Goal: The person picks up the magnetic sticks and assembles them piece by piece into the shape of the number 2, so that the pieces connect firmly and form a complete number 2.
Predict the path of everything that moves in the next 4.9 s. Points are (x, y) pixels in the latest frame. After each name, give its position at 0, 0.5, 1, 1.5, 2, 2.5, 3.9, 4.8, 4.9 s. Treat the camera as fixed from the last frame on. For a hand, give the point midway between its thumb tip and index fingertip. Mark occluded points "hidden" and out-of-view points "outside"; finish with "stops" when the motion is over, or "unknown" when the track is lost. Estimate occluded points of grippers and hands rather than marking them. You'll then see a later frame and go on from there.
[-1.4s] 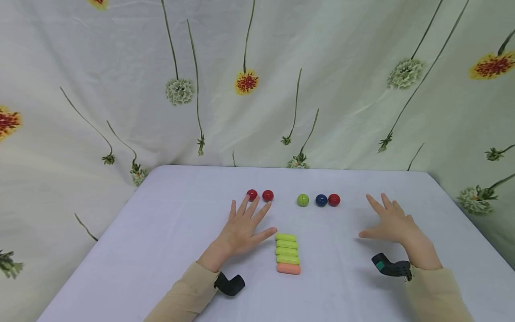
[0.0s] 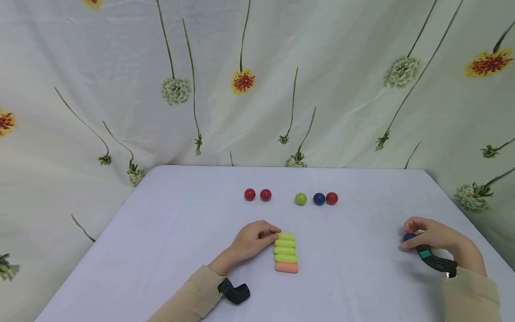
dark blue magnetic ball: (409, 239) (407, 236) (401, 232) (384, 225) (363, 217) (346, 211) (316, 220) stops
yellow-green magnetic stick: (286, 236) (285, 236) (282, 232) (281, 226) (283, 215) (289, 211) (296, 220) stops
left hand: (268, 234) (268, 233) (266, 230) (266, 223) (268, 214) (272, 209) (279, 219) stops
right hand: (393, 238) (391, 235) (384, 231) (366, 225) (347, 211) (331, 208) (303, 219) stops

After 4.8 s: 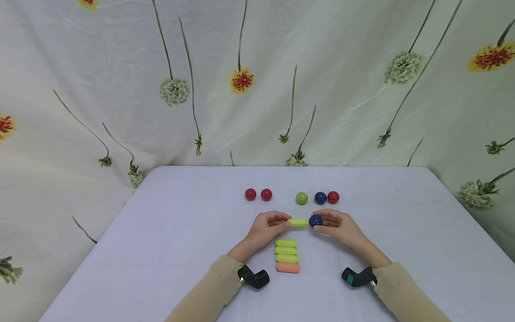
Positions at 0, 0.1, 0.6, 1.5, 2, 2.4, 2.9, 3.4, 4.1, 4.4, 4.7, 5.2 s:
red magnetic ball: (250, 194) (250, 194) (250, 194) (250, 194) (250, 194) (251, 194) (251, 195) (251, 199) (251, 200) (252, 200) (256, 199) (275, 207)
left hand: (280, 221) (280, 221) (280, 221) (263, 202) (245, 192) (243, 191) (245, 193) (244, 197) (243, 198) (244, 198) (249, 197) (266, 206)

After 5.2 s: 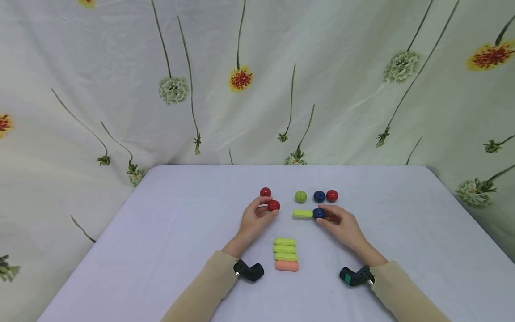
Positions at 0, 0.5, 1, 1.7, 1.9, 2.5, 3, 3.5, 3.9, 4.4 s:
red magnetic ball: (274, 206) (280, 212) (282, 215) (283, 216) (283, 217) (283, 217) (285, 218) (285, 217) (284, 216) (281, 214)
left hand: (265, 205) (271, 211) (273, 214) (274, 216) (274, 216) (274, 216) (274, 216) (274, 216) (273, 215) (271, 213)

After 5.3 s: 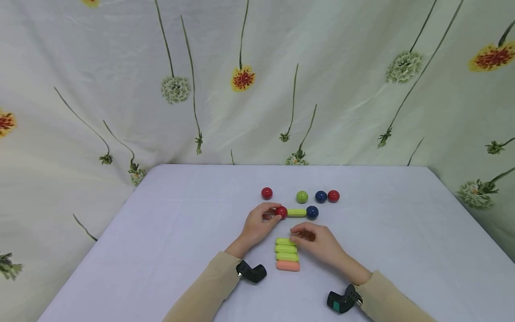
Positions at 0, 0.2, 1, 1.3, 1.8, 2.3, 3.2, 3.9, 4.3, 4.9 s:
yellow-green magnetic stick: (286, 241) (286, 241) (291, 240) (295, 237) (305, 233) (311, 230) (319, 227) stops
right hand: (281, 234) (280, 237) (283, 239) (287, 237) (298, 233) (304, 230) (308, 225) stops

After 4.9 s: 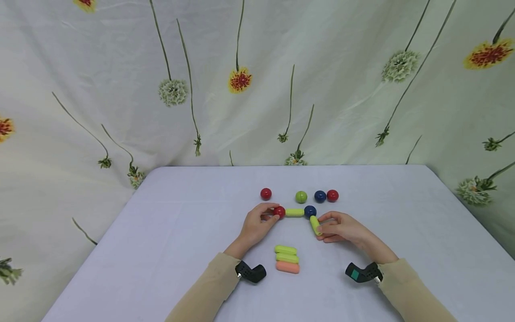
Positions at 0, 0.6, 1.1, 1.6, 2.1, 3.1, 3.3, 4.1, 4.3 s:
left hand: (269, 211) (269, 211) (269, 211) (258, 198) (253, 191) stops

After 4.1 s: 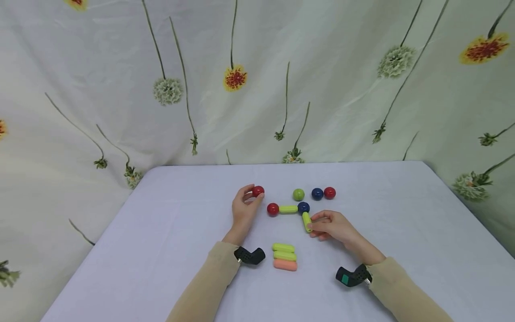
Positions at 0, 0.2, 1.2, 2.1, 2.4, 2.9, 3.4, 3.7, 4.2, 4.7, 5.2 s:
red magnetic ball: (258, 191) (259, 193) (285, 217) (302, 236) (304, 237) (305, 238) (305, 238) (306, 238) (308, 237) (310, 235) (311, 234)
left hand: (249, 190) (250, 192) (275, 215) (292, 234) (294, 236) (295, 238) (295, 238) (295, 237) (295, 237) (289, 233) (277, 232)

